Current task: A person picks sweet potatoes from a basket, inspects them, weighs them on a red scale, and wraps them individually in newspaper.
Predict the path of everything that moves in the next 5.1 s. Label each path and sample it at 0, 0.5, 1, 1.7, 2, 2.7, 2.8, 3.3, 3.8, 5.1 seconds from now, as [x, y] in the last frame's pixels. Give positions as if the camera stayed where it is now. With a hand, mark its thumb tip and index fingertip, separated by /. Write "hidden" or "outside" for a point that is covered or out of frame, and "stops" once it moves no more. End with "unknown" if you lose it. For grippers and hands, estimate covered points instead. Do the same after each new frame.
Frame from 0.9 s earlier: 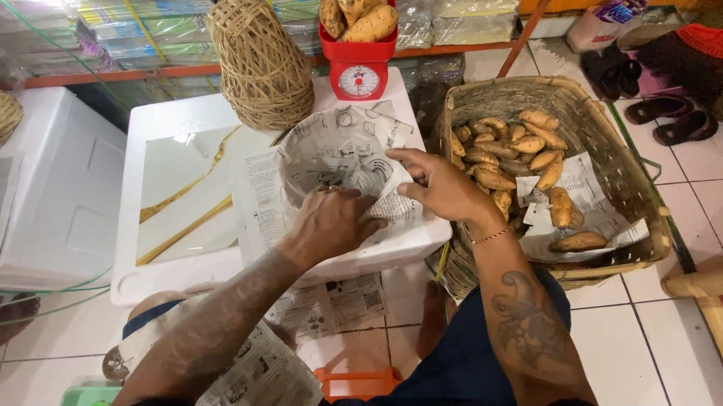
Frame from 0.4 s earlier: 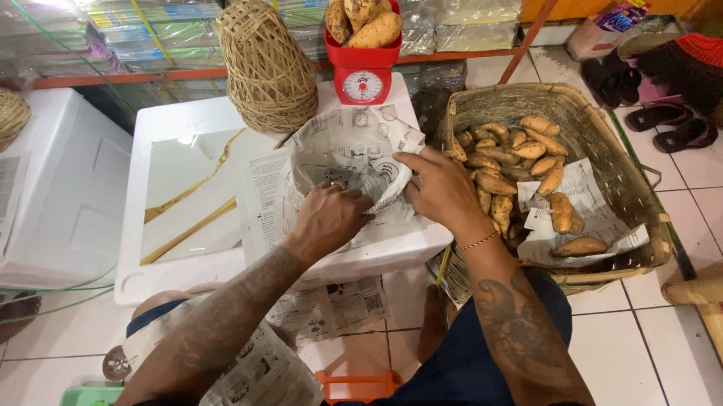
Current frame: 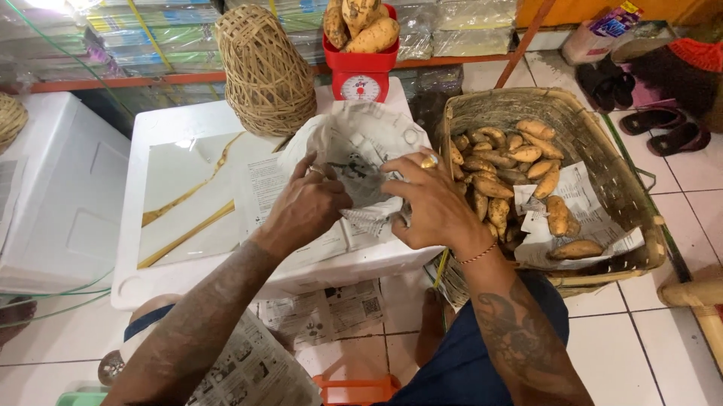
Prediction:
newspaper sheet shaped into a bowl liner: [357, 164] [347, 165] [339, 156] [343, 158] [340, 159] [340, 169] [342, 168] [344, 189] [344, 176] [345, 165]
plump sweet potato with dark patches: [359, 12] [359, 12] [359, 12] outside outside outside [358, 12] [335, 152] [334, 175] [330, 179]
left hand: [345, 209]/[345, 207] [331, 230]/[335, 199] [302, 198]/[316, 190] [308, 173]/[292, 160] [303, 178]/[289, 141] [293, 167]/[286, 171] [294, 165]/[285, 173] [300, 167]/[294, 173] [302, 168]/[305, 154] [304, 169]/[306, 156]
right hand: [395, 218]/[384, 194] [365, 207]/[361, 206] [374, 173]/[368, 157] [345, 0]/outside [343, 7]/outside outside outside [351, 177]/[338, 136] [358, 189]/[353, 174] [344, 190]/[360, 184]

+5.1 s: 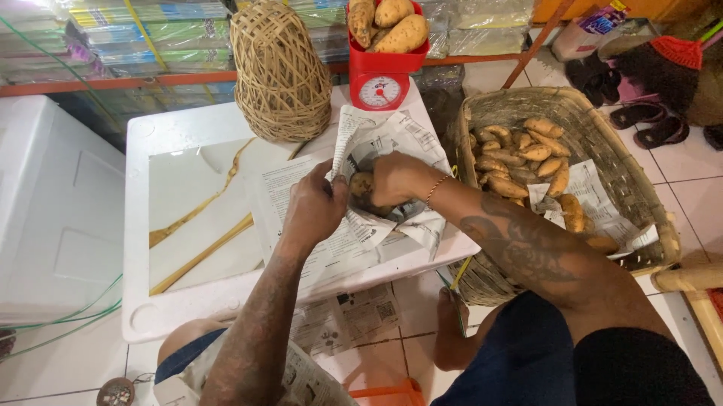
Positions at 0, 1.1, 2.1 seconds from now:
left hand: [344, 181]/[342, 165] [349, 196]/[347, 163] [347, 197]/[345, 161]
right hand: [376, 199]/[389, 190] [421, 58]/[406, 9] [417, 61]/[397, 26]

